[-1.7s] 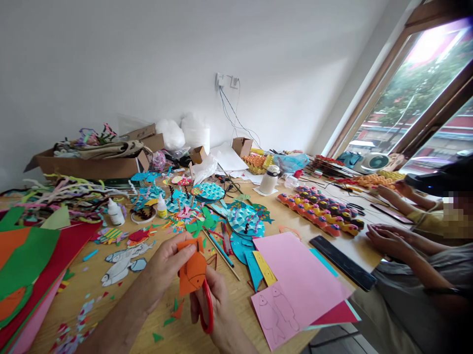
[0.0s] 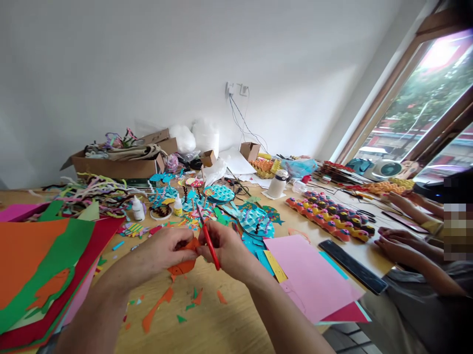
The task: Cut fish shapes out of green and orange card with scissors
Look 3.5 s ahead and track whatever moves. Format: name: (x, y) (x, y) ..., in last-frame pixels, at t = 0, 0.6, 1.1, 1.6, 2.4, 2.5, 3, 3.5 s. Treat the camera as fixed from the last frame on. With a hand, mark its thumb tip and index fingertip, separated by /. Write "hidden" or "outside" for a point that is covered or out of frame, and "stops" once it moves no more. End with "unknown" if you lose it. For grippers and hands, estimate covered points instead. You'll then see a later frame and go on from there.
orange card fish: (184, 260) (190, 217) (183, 213) (172, 209) (171, 205) (171, 206) (172, 205) (175, 206)
red-handled scissors: (209, 241) (222, 221) (214, 221) (203, 224) (194, 262) stops
left hand: (199, 249)/(186, 254) (200, 219)/(196, 225) (190, 214)/(185, 228) (181, 212)/(180, 219) (182, 207)/(182, 216) (182, 207)/(183, 216) (184, 208)/(184, 216) (187, 210)/(187, 217)
right hand: (198, 249)/(202, 243) (206, 218)/(213, 217) (197, 220)/(203, 219) (185, 224)/(192, 225) (182, 245)/(185, 265) (182, 244)/(185, 265) stops

